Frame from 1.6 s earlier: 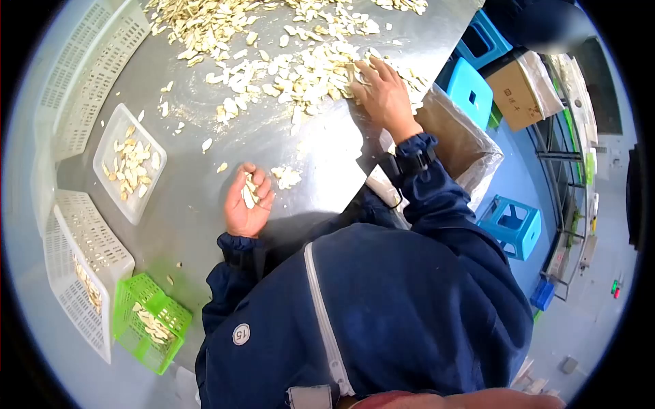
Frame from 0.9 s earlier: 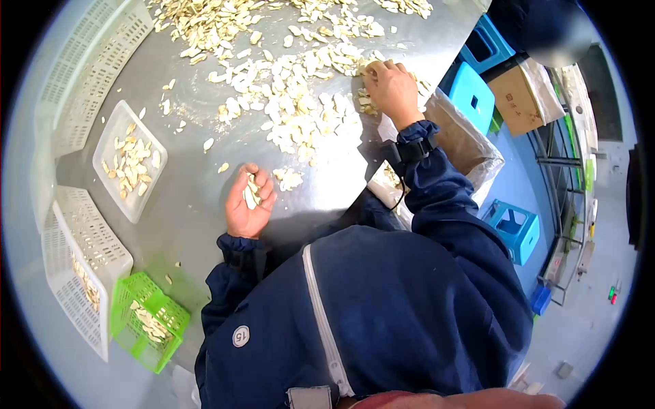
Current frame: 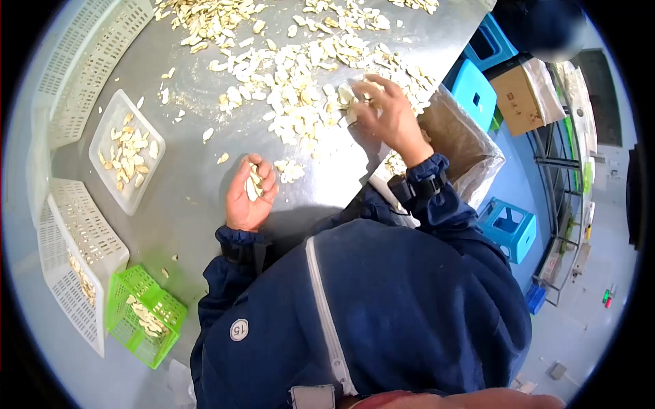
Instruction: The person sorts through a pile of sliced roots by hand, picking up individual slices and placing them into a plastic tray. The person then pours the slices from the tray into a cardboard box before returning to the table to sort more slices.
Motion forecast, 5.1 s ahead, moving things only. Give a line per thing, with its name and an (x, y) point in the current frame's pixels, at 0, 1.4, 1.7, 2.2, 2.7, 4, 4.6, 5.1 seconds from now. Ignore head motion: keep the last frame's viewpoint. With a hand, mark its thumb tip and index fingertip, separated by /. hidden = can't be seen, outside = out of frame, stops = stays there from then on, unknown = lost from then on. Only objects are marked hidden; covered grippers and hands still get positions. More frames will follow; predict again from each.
left hand: (244, 164)/(257, 161) (246, 162)/(259, 159) (246, 163)/(258, 160) (252, 158)/(271, 152) (253, 163)/(268, 160) (247, 165)/(258, 163) (247, 164)/(261, 162) (246, 163)/(262, 158)
right hand: (359, 104)/(358, 87) (365, 105)/(364, 97) (358, 91)/(360, 86) (304, 131)/(301, 126) (325, 133)/(321, 125) (347, 123)/(341, 112) (334, 106)/(335, 97) (318, 109)/(323, 102)

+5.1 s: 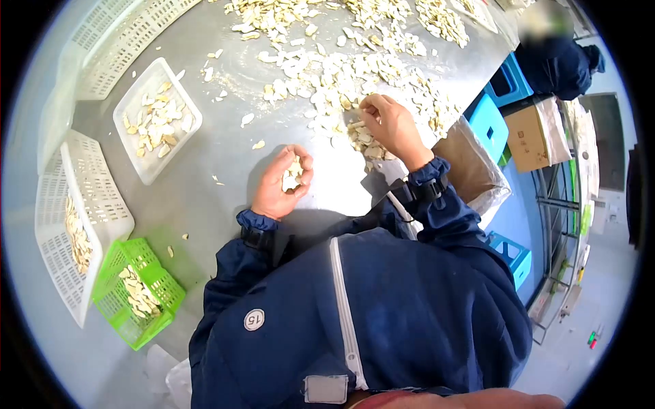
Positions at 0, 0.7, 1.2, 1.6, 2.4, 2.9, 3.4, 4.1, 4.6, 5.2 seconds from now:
handful of pale root slices: (292, 174) (293, 168) (296, 173) (296, 175) (287, 172) (284, 160) (284, 162) (286, 163) (286, 169) (276, 177)
large pile of sliced roots: (274, 12) (274, 12) (274, 12) (274, 12) outside outside (279, 21) (296, 21) stops
left hand: (286, 152)/(302, 150) (278, 144)/(309, 141) (292, 154)/(308, 157) (292, 153)/(308, 168) (281, 150)/(300, 160) (278, 144)/(298, 154) (279, 147)/(299, 151) (282, 147)/(300, 155) (283, 149)/(304, 155) (273, 152)/(297, 156)
right hand: (361, 115)/(365, 110) (366, 141)/(367, 116) (368, 136)/(369, 115) (436, 134)/(436, 125) outside (331, 5)/(330, 6) (249, 4)/outside outside outside outside

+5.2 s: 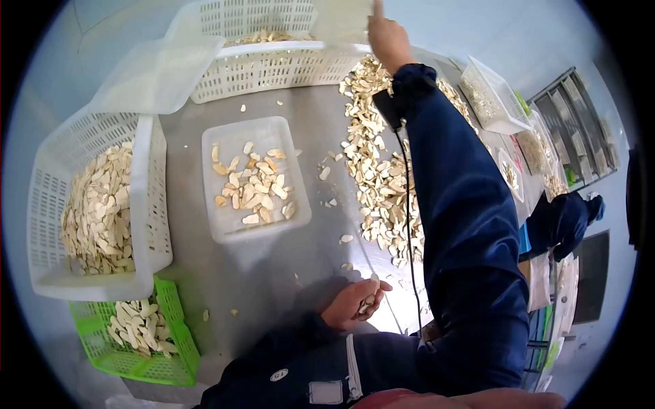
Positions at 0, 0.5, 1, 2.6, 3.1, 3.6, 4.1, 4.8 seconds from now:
ribbed translucent white plastic tray: (343, 20) (478, 142) (452, 286) hidden (502, 117) (457, 98) (472, 111) (400, 64)
handful of pale root slices: (366, 301) (368, 306) (385, 321) hidden (335, 301) (341, 303) (334, 306) (334, 311)
large pile of sliced roots: (389, 158) (389, 158) (389, 158) (389, 158) (389, 158) (411, 177) (438, 169) (390, 168)
left hand: (375, 281)/(389, 290) (374, 281)/(385, 293) (399, 299)/(400, 295) unknown
right hand: (371, 23)/(381, 2) (515, 187)/(513, 192) (494, 237)/(487, 229) unknown

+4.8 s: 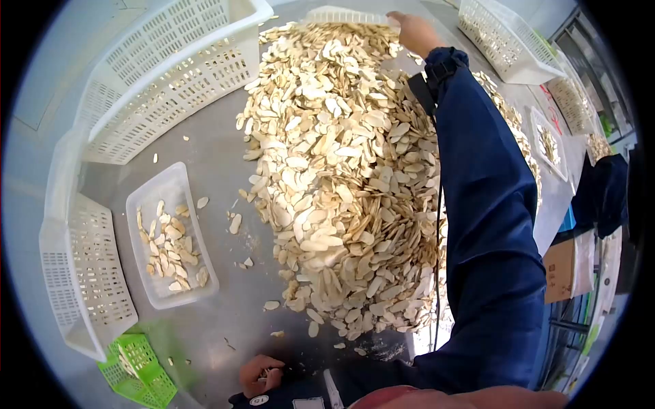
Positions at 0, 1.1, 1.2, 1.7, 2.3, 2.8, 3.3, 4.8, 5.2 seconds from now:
ribbed translucent white plastic tray: (348, 16) (411, 48) (415, 53) (330, 7) (331, 20) (325, 37) (317, 58) (374, 20) (332, 61)
large pile of sliced roots: (348, 179) (364, 206) (364, 208) (338, 207) (339, 218) (353, 219) (345, 215) (346, 225) (342, 217)
right hand: (406, 29)/(390, 13) (472, 66)/(458, 48) (484, 65)/(468, 45) (367, 23)/(370, 20) (281, 41)/(283, 39) (373, 24)/(344, 16) (272, 93)/(278, 93) (433, 24)/(417, 3) (404, 70)/(379, 51)

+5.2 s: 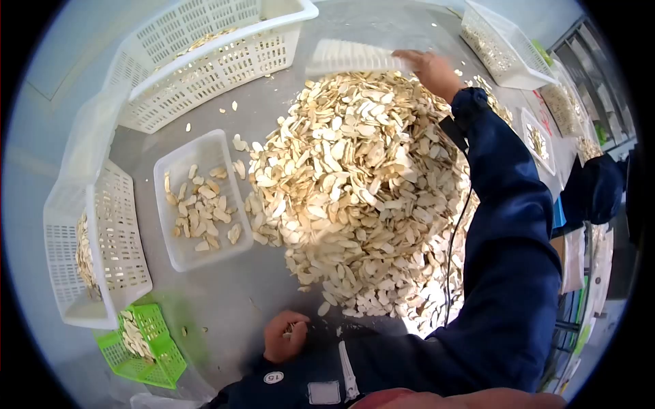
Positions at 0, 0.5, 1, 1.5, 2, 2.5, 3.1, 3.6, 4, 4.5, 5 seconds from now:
ribbed translucent white plastic tray: (358, 57) (376, 106) (396, 85) (409, 71) (459, 52) (467, 70) (301, 141) (357, 22) (455, 65) (500, 97) hidden
handful of pale root slices: (289, 330) (288, 327) (286, 326) (289, 328) (289, 327) (293, 329) (293, 323) (281, 317) stops
large pile of sliced roots: (358, 189) (388, 216) (408, 210) (377, 198) (377, 199) (377, 199) (380, 210) stops
left hand: (302, 322)/(304, 321) (300, 315)/(306, 315) (299, 313)/(304, 313) (300, 317)/(304, 317) (300, 317)/(303, 316) (304, 320)/(306, 318) (305, 318)/(303, 312) (296, 309)/(301, 310) stops
right hand: (416, 69)/(397, 53) (456, 103)/(435, 82) (528, 103)/(524, 81) (464, 89)/(445, 71) (495, 80)/(487, 64) (508, 82)/(497, 66) (370, 95)/(336, 92) (440, 78)/(419, 51) (497, 98)/(486, 97) (518, 114)/(510, 114) (516, 140)/(511, 120)

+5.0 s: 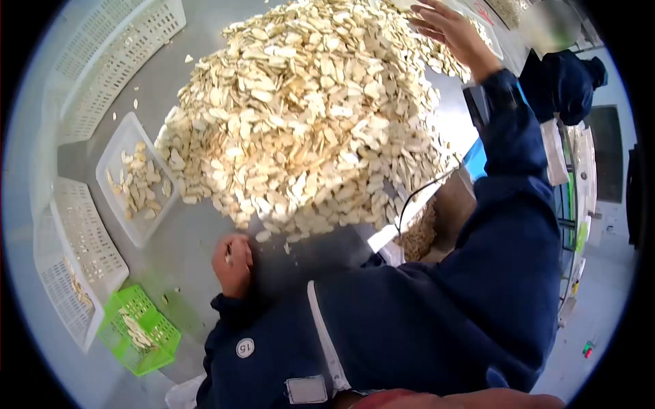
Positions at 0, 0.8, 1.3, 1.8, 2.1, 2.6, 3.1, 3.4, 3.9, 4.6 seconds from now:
handful of pale root slices: (229, 257) (316, 269) (302, 268) (299, 264) (300, 269) (298, 267) (328, 244) (334, 251) (335, 252) (341, 250)
left hand: (236, 238)/(244, 238) (319, 243)/(332, 250) (299, 244)/(316, 249) (292, 239)/(313, 245) (300, 246)/(316, 254) (297, 249)/(313, 251) (331, 220)/(347, 215) (339, 227)/(355, 232) (339, 228)/(353, 229) (345, 225)/(359, 229)
right hand: (426, 13)/outside (407, 232)/(413, 212) (395, 192)/(398, 175) (324, 200)/(321, 188) (301, 207)/(296, 193) (283, 231)/(282, 216) (402, 212)/(397, 200) (399, 208)/(397, 197) (407, 224)/(408, 210) (396, 223)/(396, 213)

